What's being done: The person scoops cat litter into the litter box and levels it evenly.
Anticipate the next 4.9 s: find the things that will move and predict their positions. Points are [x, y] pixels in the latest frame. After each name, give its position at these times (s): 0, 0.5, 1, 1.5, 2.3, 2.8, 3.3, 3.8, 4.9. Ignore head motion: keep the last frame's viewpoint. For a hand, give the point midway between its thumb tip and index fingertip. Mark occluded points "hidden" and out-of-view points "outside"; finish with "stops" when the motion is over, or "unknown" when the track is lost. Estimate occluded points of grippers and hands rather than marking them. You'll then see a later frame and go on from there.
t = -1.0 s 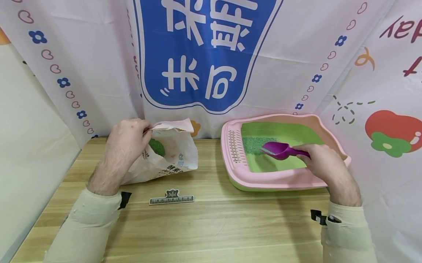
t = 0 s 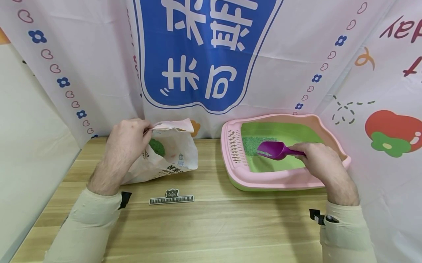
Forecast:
purple plastic scoop: [277, 150] [276, 148] [266, 133] [247, 134] [224, 142] [216, 143] [208, 146] [198, 149] [183, 151]
left hand: [146, 130] [146, 130] [146, 130] [147, 130] [149, 131] [149, 131] [150, 133] [151, 136] [152, 140]
right hand: [285, 154] [284, 152] [276, 140] [259, 140] [238, 146] [232, 149] [226, 151] [212, 152] [189, 152]

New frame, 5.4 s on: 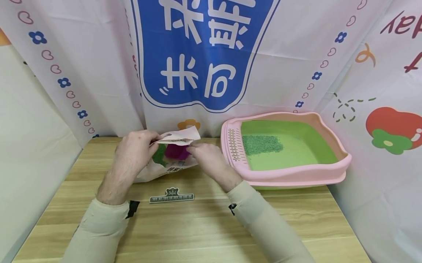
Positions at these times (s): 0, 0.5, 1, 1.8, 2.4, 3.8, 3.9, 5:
purple plastic scoop: [179, 152] [172, 153] [168, 153] [157, 155] [156, 152] [165, 147] [165, 147] [174, 146]
white cat litter bag: [165, 156] [163, 157] [162, 157] [153, 155] stops
left hand: [154, 141] [155, 142] [156, 141] [139, 137] [138, 137] [139, 135] [139, 135] [133, 130]
right hand: [185, 152] [177, 155] [168, 155] [154, 160] [156, 157] [175, 151] [175, 151] [193, 150]

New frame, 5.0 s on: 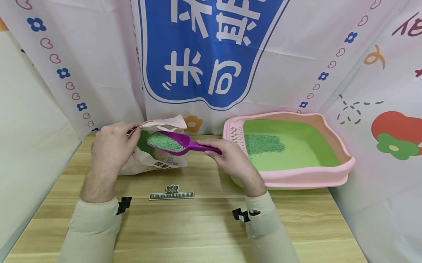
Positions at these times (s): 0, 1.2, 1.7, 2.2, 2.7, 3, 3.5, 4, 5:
purple plastic scoop: [177, 144] [216, 136] [239, 131] [256, 132] [269, 137] [273, 139] stops
right hand: [196, 148] [236, 143] [256, 140] [271, 140] [280, 142] [283, 144] [282, 145] [280, 145] [280, 142]

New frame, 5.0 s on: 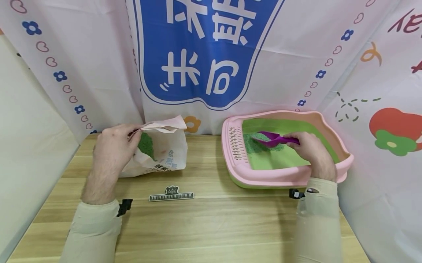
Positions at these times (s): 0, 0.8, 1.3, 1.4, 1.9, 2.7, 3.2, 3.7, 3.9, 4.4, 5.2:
purple plastic scoop: [272, 140] [276, 138] [279, 137] [279, 137] [281, 136] [285, 135] [289, 135] [283, 136] [279, 138] [271, 141] [263, 139]
right hand: [278, 141] [282, 139] [285, 139] [285, 139] [287, 138] [291, 138] [294, 137] [286, 138] [283, 138] [272, 148] [269, 146]

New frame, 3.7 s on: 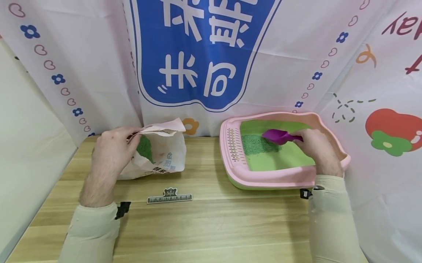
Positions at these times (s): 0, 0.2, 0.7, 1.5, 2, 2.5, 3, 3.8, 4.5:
purple plastic scoop: [280, 137] [276, 139] [268, 142] [261, 140] [258, 147] [262, 147] [269, 145] [281, 142] [273, 133]
right hand: [284, 139] [280, 139] [270, 149] [267, 147] [263, 155] [271, 153] [274, 153] [286, 144] [281, 137]

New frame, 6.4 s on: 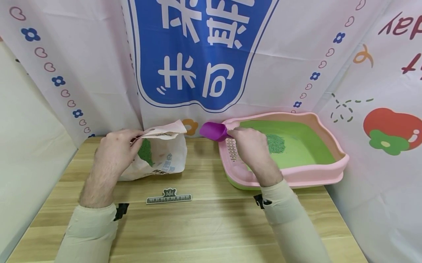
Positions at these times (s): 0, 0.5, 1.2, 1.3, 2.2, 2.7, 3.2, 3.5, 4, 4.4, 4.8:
purple plastic scoop: [217, 132] [205, 140] [199, 148] [199, 148] [197, 153] [198, 156] [197, 157] stops
white cat litter bag: [152, 153] [153, 153] [153, 153] [153, 153] [153, 153] [153, 153] [152, 152] [151, 150] [143, 151] stops
left hand: [138, 135] [138, 135] [138, 136] [138, 136] [138, 136] [138, 136] [137, 134] [133, 131] [121, 125] [121, 123] [116, 121]
right hand: [225, 137] [212, 144] [206, 152] [205, 154] [201, 166] [198, 166] [191, 167] [186, 154] [184, 146] stops

